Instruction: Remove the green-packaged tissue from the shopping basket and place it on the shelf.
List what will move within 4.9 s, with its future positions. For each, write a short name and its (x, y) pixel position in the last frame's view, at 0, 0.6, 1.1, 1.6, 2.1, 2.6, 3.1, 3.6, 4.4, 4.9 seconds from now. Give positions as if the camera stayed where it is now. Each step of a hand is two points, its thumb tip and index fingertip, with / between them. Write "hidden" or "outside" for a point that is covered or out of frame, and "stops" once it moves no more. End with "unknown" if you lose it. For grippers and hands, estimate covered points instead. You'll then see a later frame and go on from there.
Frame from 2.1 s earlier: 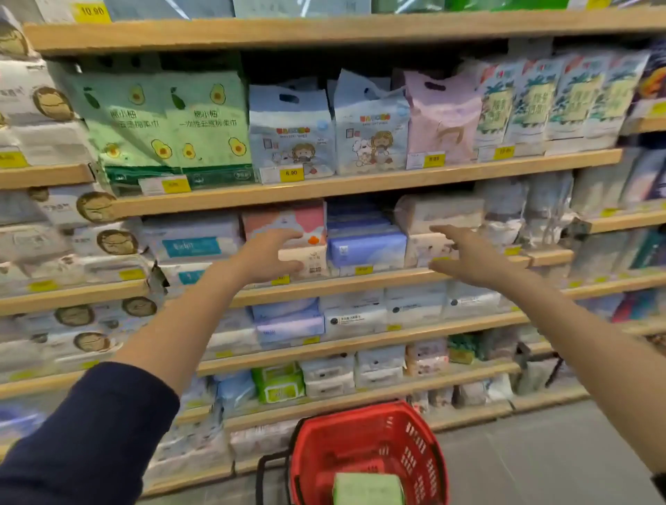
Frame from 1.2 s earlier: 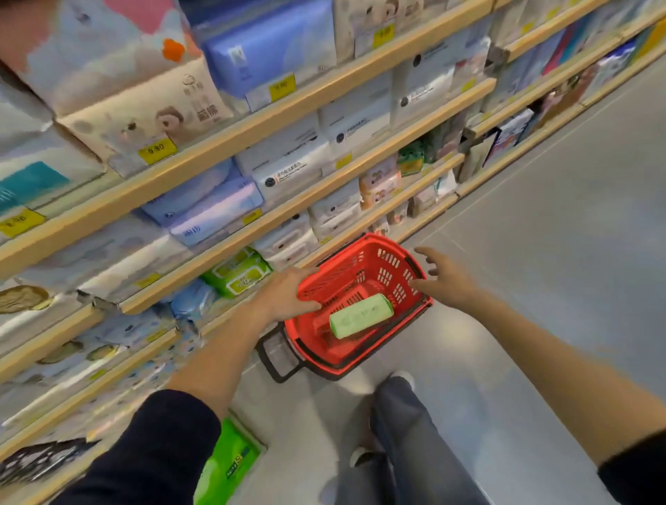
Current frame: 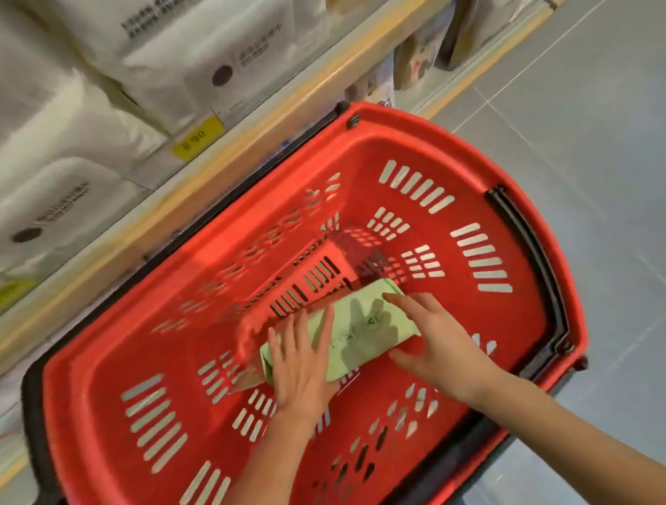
light green avocado-print tissue pack: (341, 335) (325, 375) hidden hidden hidden hidden hidden hidden hidden hidden
left hand: (345, 399)/(323, 307) (292, 455)/(300, 332) unknown
right hand: (389, 349)/(379, 286) (412, 348)/(402, 269) unknown

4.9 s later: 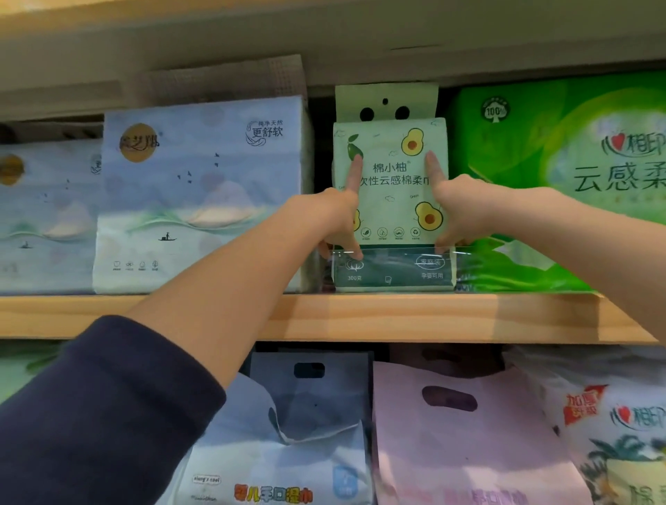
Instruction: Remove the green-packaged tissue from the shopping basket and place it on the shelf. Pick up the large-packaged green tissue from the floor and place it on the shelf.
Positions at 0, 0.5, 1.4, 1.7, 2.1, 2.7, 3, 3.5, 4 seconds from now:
light green avocado-print tissue pack: (392, 200) (390, 200) (391, 217) stops
left hand: (363, 255)/(357, 155) (365, 249)/(350, 155) outside/(111, 414) unknown
right hand: (434, 244)/(432, 147) (426, 248)/(434, 165) outside/(410, 440) unknown

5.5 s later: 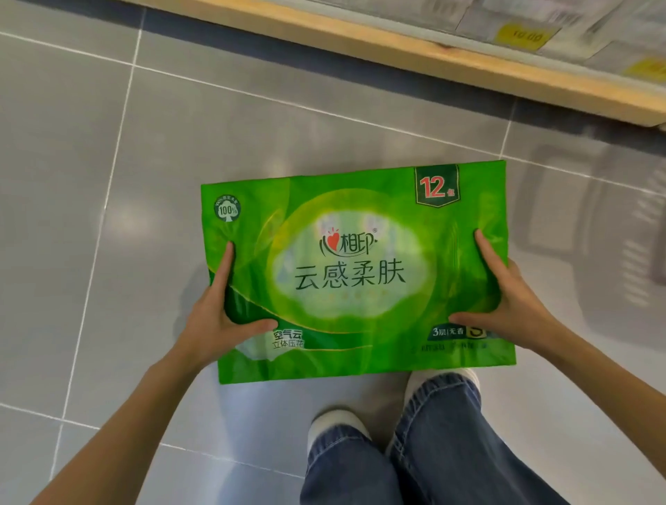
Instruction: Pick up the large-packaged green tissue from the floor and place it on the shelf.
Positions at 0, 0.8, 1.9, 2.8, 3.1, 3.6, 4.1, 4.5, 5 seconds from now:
large bright green tissue multipack: (357, 271) (365, 18) hidden hidden hidden hidden hidden hidden hidden

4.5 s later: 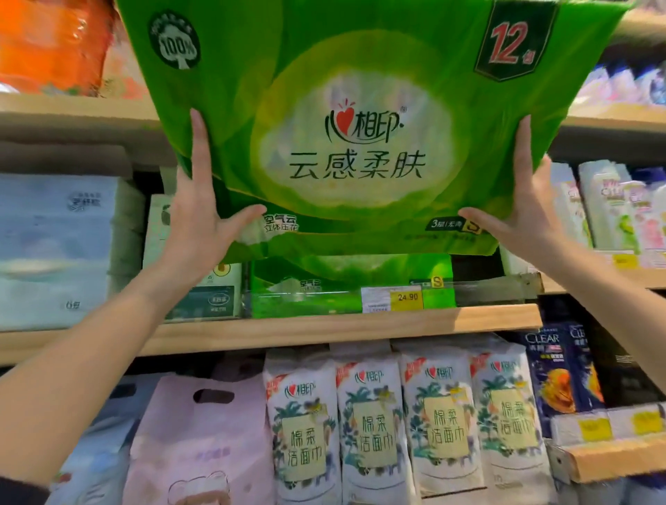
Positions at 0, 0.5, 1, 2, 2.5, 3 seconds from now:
large bright green tissue multipack: (359, 135) (369, 191) (368, 218) (370, 216) (364, 218) (360, 230)
left hand: (265, 201)/(188, 112) (299, 240)/(245, 164) (297, 269)/(248, 186) (322, 182)/(275, 113) (313, 182)/(277, 124) (307, 205)/(281, 163)
right hand: (458, 209)/(521, 118) (448, 242)/(485, 169) (445, 267)/(481, 195) (427, 178)/(467, 124) (413, 177)/(443, 134) (399, 201)/(418, 162)

